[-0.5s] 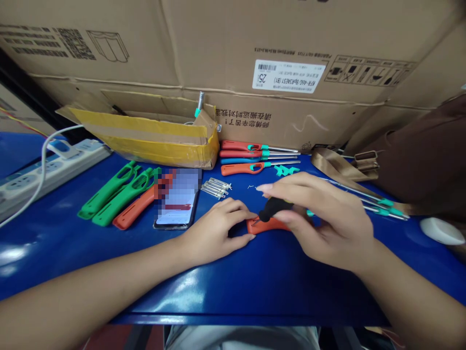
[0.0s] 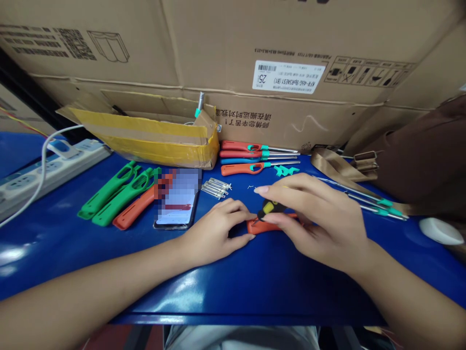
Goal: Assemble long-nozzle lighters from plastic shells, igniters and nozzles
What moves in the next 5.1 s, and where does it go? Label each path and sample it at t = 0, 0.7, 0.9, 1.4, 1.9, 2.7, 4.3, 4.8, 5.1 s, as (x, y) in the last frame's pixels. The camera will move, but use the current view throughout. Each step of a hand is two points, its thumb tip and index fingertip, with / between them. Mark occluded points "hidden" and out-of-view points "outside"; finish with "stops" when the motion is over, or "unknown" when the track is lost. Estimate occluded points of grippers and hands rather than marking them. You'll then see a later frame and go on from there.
assembled orange long-nozzle lighter: (273, 226) (267, 228) (268, 228) (290, 224) (290, 205) (255, 149) stops
black and yellow screwdriver: (268, 209) (267, 213) (273, 209) (350, 154) (343, 152) (337, 158) (334, 171) (336, 172) (338, 175)
left hand: (253, 236)/(259, 225) (255, 237)/(259, 229) (255, 237)/(259, 228) (255, 239)/(259, 217) (276, 213)/(275, 205) (249, 156)/(249, 147) (245, 230)/(248, 223) unknown
right hand: (269, 212)/(259, 196) (270, 215)/(254, 200) (265, 216)/(255, 196) (364, 140)/(371, 138) (342, 152)/(352, 157) (332, 167)/(341, 160) (335, 175)/(331, 171) (330, 167)/(325, 163) (328, 167)/(323, 165)

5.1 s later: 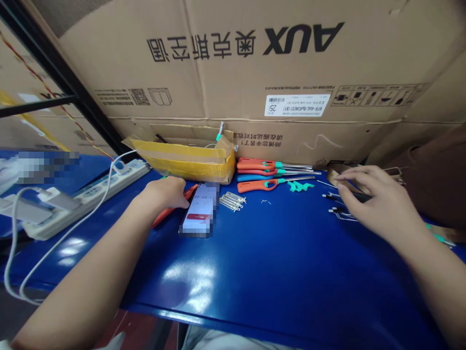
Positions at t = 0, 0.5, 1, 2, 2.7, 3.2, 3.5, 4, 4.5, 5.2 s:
orange plastic shell half: (170, 209) (231, 201) (264, 247) (265, 258) (272, 253) (272, 249) (272, 247) (272, 245) (277, 243) (278, 244)
orange plastic shell half: (168, 207) (233, 197) (265, 241) (266, 231) (271, 227) (272, 222) (272, 222) (272, 222) (275, 220) (275, 220)
metal nozzle with wired igniter: (401, 231) (401, 231) (401, 231) (401, 231) (401, 231) (401, 231) (401, 231) (401, 231) (371, 224) (337, 216)
left hand: (187, 205)/(181, 202) (231, 204)/(226, 202) (265, 260)/(274, 227) (251, 241)/(262, 226) (258, 246)/(263, 236) (259, 241)/(266, 231) (258, 237)/(264, 229) (258, 236)/(264, 232) (264, 242)/(268, 237) (264, 250)/(266, 244)
right hand: (340, 184)/(335, 181) (310, 209)/(301, 197) (281, 246)/(280, 248) (297, 243)/(313, 255) (289, 243)/(289, 244) (292, 241)/(293, 243) (292, 240)/(295, 242) (291, 237)/(294, 237) (335, 211)/(329, 209) (342, 215)/(336, 211)

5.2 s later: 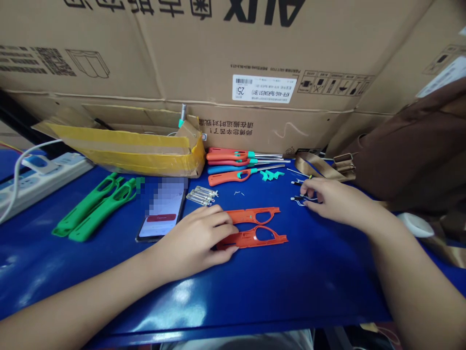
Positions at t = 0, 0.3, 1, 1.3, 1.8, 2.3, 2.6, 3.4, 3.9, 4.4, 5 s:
orange plastic shell half: (248, 238) (247, 238) (244, 235) (243, 234) (241, 234) (239, 235) (242, 233) (242, 232) (241, 233) stops
metal nozzle with wired igniter: (304, 200) (298, 201) (300, 197) (289, 207) (283, 213) (274, 224) (273, 234) (274, 229) (267, 231) stops
left hand: (236, 246)/(238, 239) (235, 250)/(237, 241) (229, 244)/(233, 235) (229, 245)/(236, 233) (227, 241)/(234, 232) (235, 231)/(234, 228) (236, 238)/(241, 235) (236, 239)/(244, 227) (235, 241)/(240, 229) (232, 237)/(234, 237) (233, 232)/(237, 234)
right hand: (307, 200)/(302, 197) (296, 199)/(292, 201) (301, 200)/(302, 199) (289, 208)/(292, 207) (281, 217)/(277, 217) (275, 229)/(272, 232) (279, 241)/(283, 241) (275, 235)/(280, 233) (265, 230)/(270, 228) (264, 236)/(263, 237) (262, 239)/(264, 243)

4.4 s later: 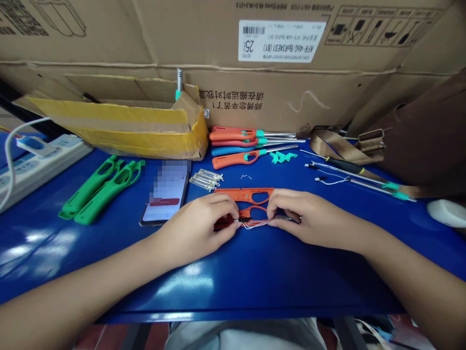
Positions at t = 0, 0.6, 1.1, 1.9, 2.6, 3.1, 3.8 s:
metal nozzle with wired igniter: (275, 220) (277, 221) (286, 222) (291, 222) hidden hidden hidden
teal plastic trigger: hidden hidden hidden (281, 184) (265, 229) (261, 233) (255, 220)
left hand: (238, 223)/(240, 223) (240, 218)/(244, 220) (240, 223)/(249, 215) (244, 218)/(255, 205) (246, 227)/(262, 217) (249, 230)/(254, 226) (245, 223)/(244, 222)
right hand: (273, 222)/(272, 223) (271, 226)/(273, 230) (291, 173)/(284, 160) (281, 176)/(276, 176) (254, 210)/(251, 212) (251, 212)/(251, 216) (267, 223)/(269, 227)

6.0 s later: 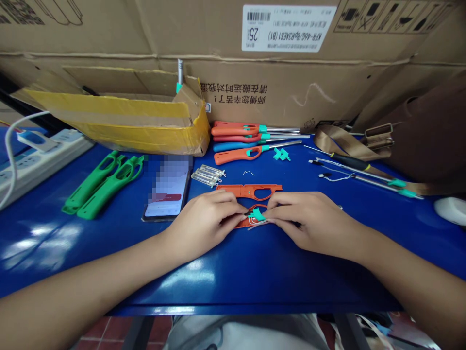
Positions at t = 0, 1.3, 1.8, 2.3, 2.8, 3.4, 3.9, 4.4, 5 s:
left hand: (244, 216)/(250, 217) (245, 216)/(252, 216) (248, 223)/(253, 220) (248, 221)/(254, 220) (247, 221)/(255, 218) (248, 219)/(256, 216) (247, 218)/(254, 219) (250, 224)/(251, 221) (246, 230)/(251, 220)
right hand: (273, 217)/(264, 225) (274, 219)/(275, 226) (276, 219)/(277, 226) (277, 221)/(279, 226) (279, 221)/(280, 226) (280, 219)/(283, 225) (279, 220)/(278, 227) (276, 220)/(276, 228) (268, 218)/(271, 223)

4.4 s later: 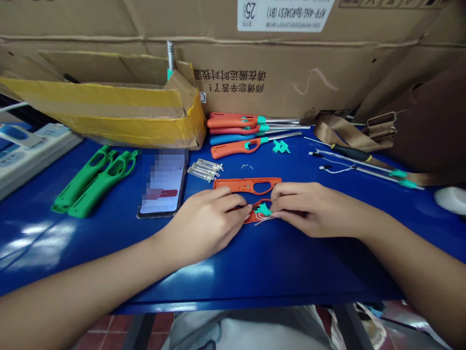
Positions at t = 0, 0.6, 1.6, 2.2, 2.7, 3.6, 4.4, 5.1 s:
orange plastic shell half: (251, 215) (251, 213) (249, 214) (250, 208) (250, 209) (241, 210) (243, 211) (244, 212)
small clear gas tube: hidden hidden hidden hidden hidden (208, 176) (217, 182) (238, 209)
left hand: (249, 219)/(251, 216) (246, 225)/(251, 214) (243, 217)/(254, 204) (242, 222)/(260, 210) (242, 219)/(260, 206) (206, 180)/(212, 176) (219, 183)/(222, 180) (243, 212)/(251, 206)
right hand: (276, 214)/(276, 222) (268, 212)/(272, 217) (263, 211)/(263, 213) (269, 217)/(264, 217) (273, 204)/(274, 202) (278, 210)/(283, 212) (269, 203)/(268, 209) (263, 207)/(261, 215)

